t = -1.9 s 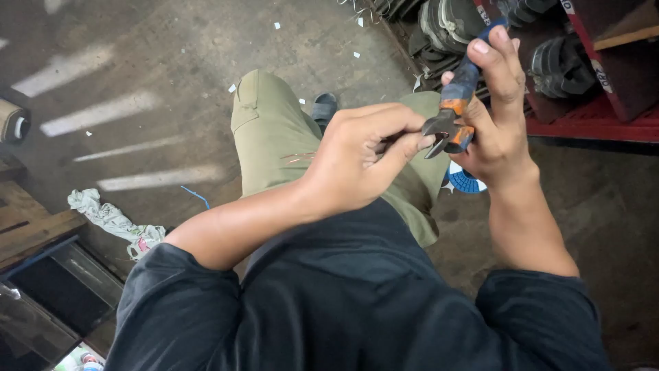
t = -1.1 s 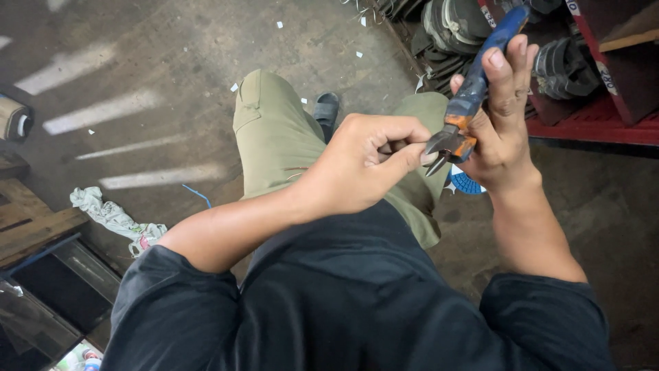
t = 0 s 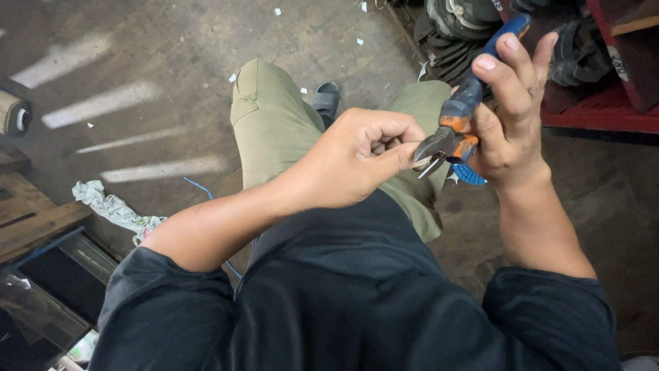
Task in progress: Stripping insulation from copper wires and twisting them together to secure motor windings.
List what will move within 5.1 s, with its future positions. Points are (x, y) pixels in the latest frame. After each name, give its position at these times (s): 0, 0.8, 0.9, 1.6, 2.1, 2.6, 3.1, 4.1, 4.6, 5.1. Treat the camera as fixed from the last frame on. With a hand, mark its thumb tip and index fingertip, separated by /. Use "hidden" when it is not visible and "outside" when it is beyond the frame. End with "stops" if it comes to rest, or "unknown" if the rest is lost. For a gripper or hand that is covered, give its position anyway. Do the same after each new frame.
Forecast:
blue and orange cutting pliers: (459, 118) (461, 128) (461, 128) (462, 128) (459, 126) (456, 130) (457, 133) (452, 129) (453, 133) (456, 135)
left hand: (416, 150)/(411, 169) (421, 159)/(416, 175) (422, 160)/(416, 175) (430, 162)/(424, 174) (429, 158)/(425, 171) (426, 163)/(422, 175) (428, 167)/(428, 176) (424, 164)/(424, 177) (423, 164)/(424, 179) (425, 166)/(428, 181)
right hand: (459, 120)/(470, 102) (470, 112)/(466, 112) (471, 114)/(468, 106) (465, 105)/(469, 104) (475, 111)/(473, 98) (482, 115)/(470, 87) (473, 110)/(465, 103) (476, 110)/(461, 91) (475, 106)/(460, 91) (467, 108)/(466, 121)

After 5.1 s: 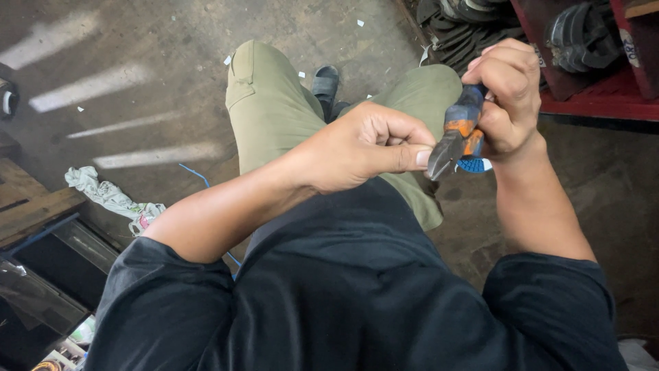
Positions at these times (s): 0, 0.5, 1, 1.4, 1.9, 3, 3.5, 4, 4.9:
blue and orange cutting pliers: (463, 124) (460, 122) (463, 128) (463, 130) (456, 110) hidden hidden hidden hidden
short piece of copper wire: hidden hidden hidden hidden hidden (468, 81) (465, 94) (442, 107) (430, 91)
left hand: (432, 157)/(434, 172) (430, 159)/(430, 169) (430, 162)/(433, 177) (431, 162)/(434, 177) (420, 145)/(428, 168) (455, 85)/(466, 90) (452, 112)/(452, 104) (431, 122)/(429, 110) (421, 91)/(428, 102)
right hand: (477, 95)/(475, 109) (475, 95)/(463, 84) (476, 97)/(467, 88) (470, 95)/(469, 105) (473, 91)/(458, 69) unknown

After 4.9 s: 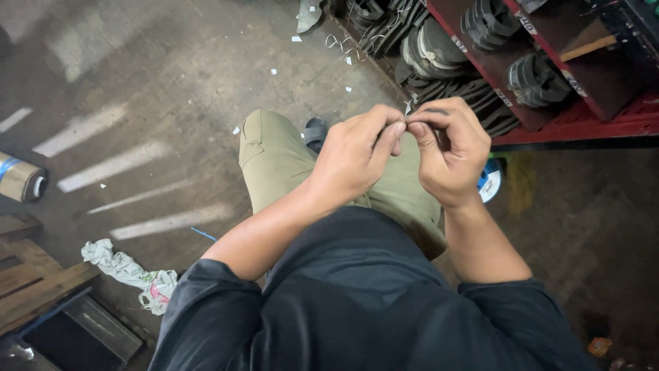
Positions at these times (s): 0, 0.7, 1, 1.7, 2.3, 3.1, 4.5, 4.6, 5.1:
short piece of copper wire: (406, 123) (408, 118) (403, 115) (384, 112) (372, 109) (360, 110) hidden hidden (359, 131)
left hand: (398, 124)/(405, 132) (397, 120)/(404, 122) (394, 119)/(402, 126) (375, 120)/(372, 118) (353, 110)/(344, 114) (329, 107)/(322, 110) (320, 83)/(331, 88) (306, 68)/(318, 67) (347, 77)/(357, 68)
right hand: (412, 119)/(412, 117) (419, 109)/(412, 108) (414, 109)/(408, 109) (394, 108)/(399, 107) (395, 116)/(399, 121) (389, 122)/(391, 125) (413, 130)/(405, 130) (404, 133)/(398, 133) (369, 161)/(364, 162)

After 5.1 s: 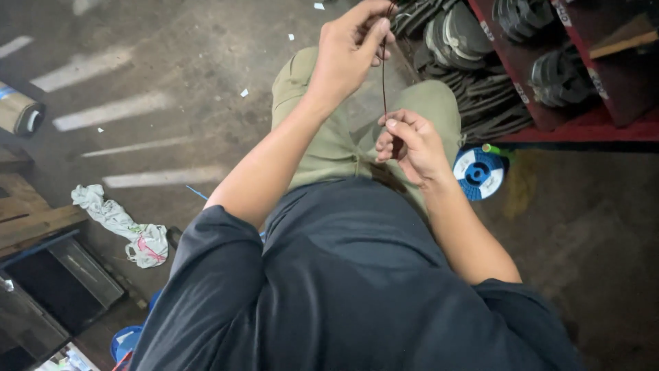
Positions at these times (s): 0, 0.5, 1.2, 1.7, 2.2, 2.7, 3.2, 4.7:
short piece of copper wire: (384, 88) (388, 108) (381, 138) (371, 139) hidden hidden hidden hidden
left hand: (383, 24)/(395, 15) (401, 48)/(416, 36) (395, 111)/(401, 110) (405, 114)/(408, 115) (444, 3)/(439, 12) outside outside (269, 140)/(282, 144)
right hand: (387, 123)/(382, 125) (440, 104)/(436, 100) (421, 99)/(425, 90) (614, 57)/(611, 59) outside outside outside outside

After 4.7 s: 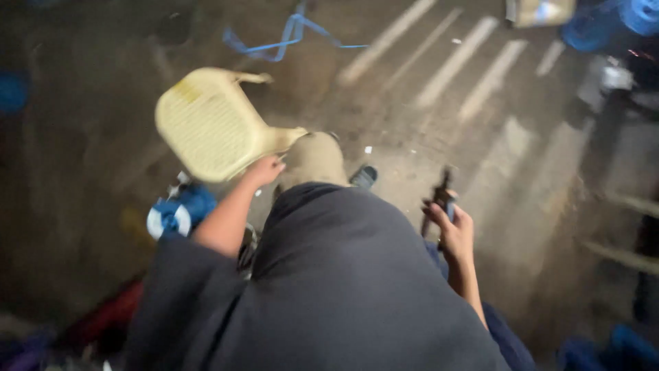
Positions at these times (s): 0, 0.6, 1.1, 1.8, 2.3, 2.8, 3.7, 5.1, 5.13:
blue and orange cutting pliers: (441, 203) (423, 69) (550, 108) (633, 202) outside outside outside outside outside
left hand: (284, 165)/(279, 166) (250, 96)/(252, 100) outside/(481, 3) outside outside outside (545, 74)/(532, 76) (269, 100)/(273, 109) (255, 101)/(259, 110)
right hand: (428, 204)/(428, 204) (409, 82)/(416, 95) (534, 114)/(534, 126) (620, 198)/(607, 207) outside outside outside outside outside

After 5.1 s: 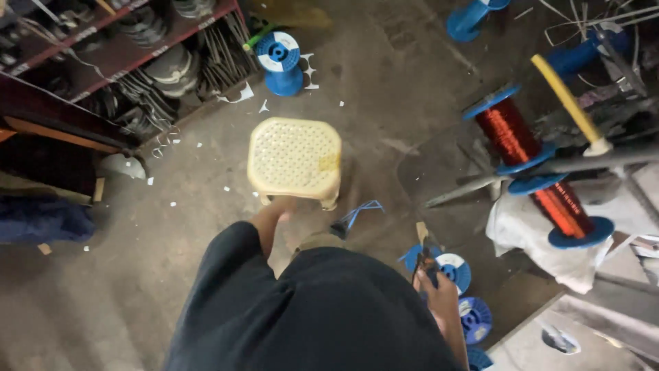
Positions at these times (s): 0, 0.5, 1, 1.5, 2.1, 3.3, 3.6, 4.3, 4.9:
blue and orange cutting pliers: (426, 262) (495, 104) outside outside outside outside outside outside outside
left hand: (303, 206)/(298, 201) (353, 154)/(347, 152) (342, 80)/(339, 97) outside outside outside outside outside outside
right hand: (421, 273)/(420, 278) (489, 114)/(492, 117) outside outside outside outside outside outside outside

